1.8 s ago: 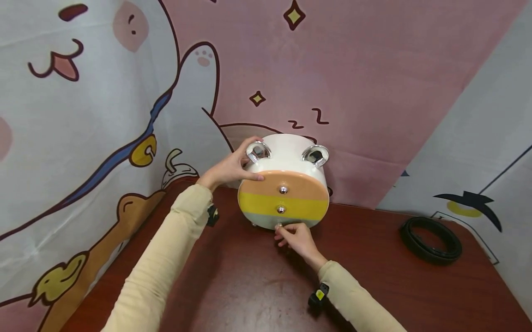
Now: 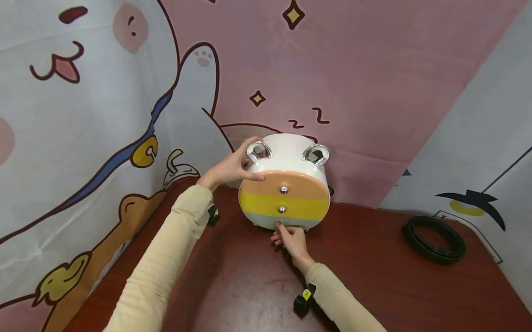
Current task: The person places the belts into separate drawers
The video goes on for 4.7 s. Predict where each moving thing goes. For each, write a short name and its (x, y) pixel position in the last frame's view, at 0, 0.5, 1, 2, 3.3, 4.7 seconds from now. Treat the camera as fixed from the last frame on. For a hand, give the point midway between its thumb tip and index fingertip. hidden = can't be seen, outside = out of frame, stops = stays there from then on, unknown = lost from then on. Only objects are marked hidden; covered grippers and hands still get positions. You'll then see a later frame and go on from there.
pale green drawer with silver knob: (282, 220) (281, 223) (281, 227) (280, 233) (280, 240) (280, 247)
right hand: (281, 229) (280, 233) (280, 238) (278, 251) (278, 264) (277, 277)

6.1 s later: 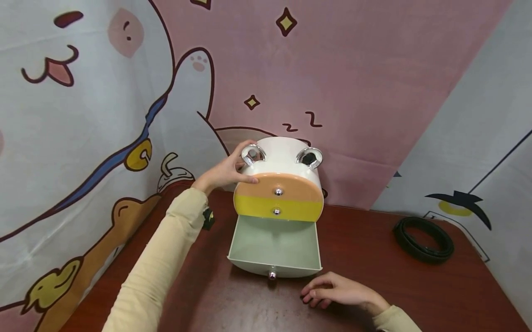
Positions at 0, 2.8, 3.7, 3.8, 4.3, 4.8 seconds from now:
coiled black belt: (424, 240) (421, 239) (399, 237) (397, 237) (385, 236) (379, 234)
right hand: (313, 295) (452, 240) (429, 235) (427, 235) (414, 234) (409, 233)

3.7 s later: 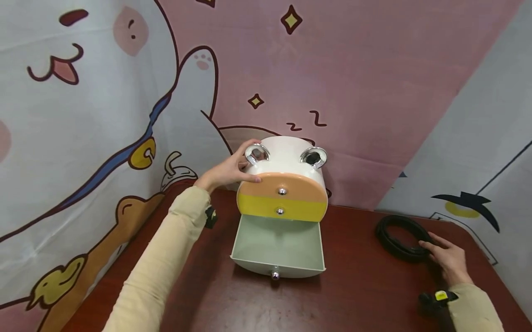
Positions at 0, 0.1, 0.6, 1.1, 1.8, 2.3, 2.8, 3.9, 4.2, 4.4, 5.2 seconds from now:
coiled black belt: (404, 238) (402, 238) (390, 237) (383, 235) (378, 231) (366, 233) (355, 236) (326, 246) (320, 247) (316, 248) (296, 248)
right hand: (435, 236) (433, 236) (419, 235) (415, 234) (407, 230) (394, 226) (382, 224) (350, 229) (344, 231) (339, 231) (320, 230)

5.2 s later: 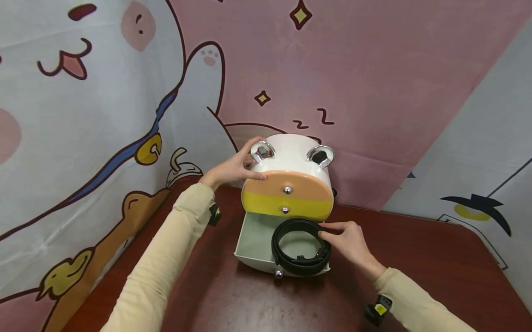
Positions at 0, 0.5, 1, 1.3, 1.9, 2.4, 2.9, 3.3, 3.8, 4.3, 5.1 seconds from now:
coiled black belt: (301, 247) (292, 243) (289, 240) stops
right hand: (325, 229) (316, 228) (312, 227) (312, 226) (311, 227) (312, 224) (309, 229) (305, 234) (294, 255) (285, 267) (280, 285)

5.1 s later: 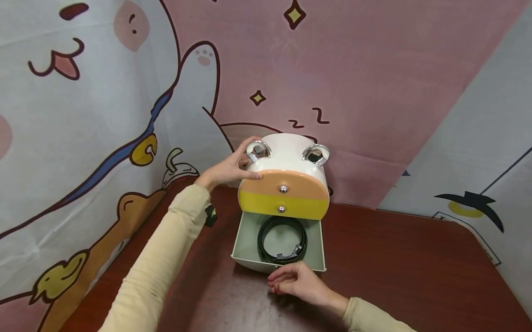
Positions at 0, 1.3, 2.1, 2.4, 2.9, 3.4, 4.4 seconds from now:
pale green drawer with silver knob: (278, 250) (278, 249) (280, 244) (281, 242) (281, 238) (281, 235) (281, 231)
right hand: (277, 284) (279, 282) (281, 272) (283, 268) (283, 261) (282, 256) (282, 247)

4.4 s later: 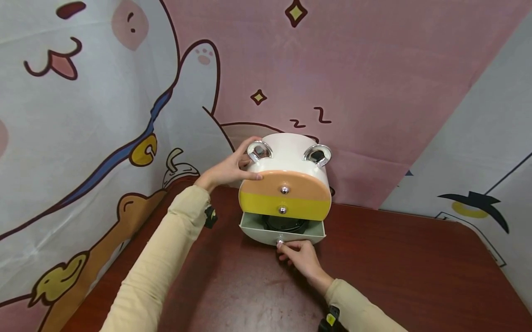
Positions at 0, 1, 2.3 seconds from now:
right hand: (283, 248) (285, 236) (284, 229)

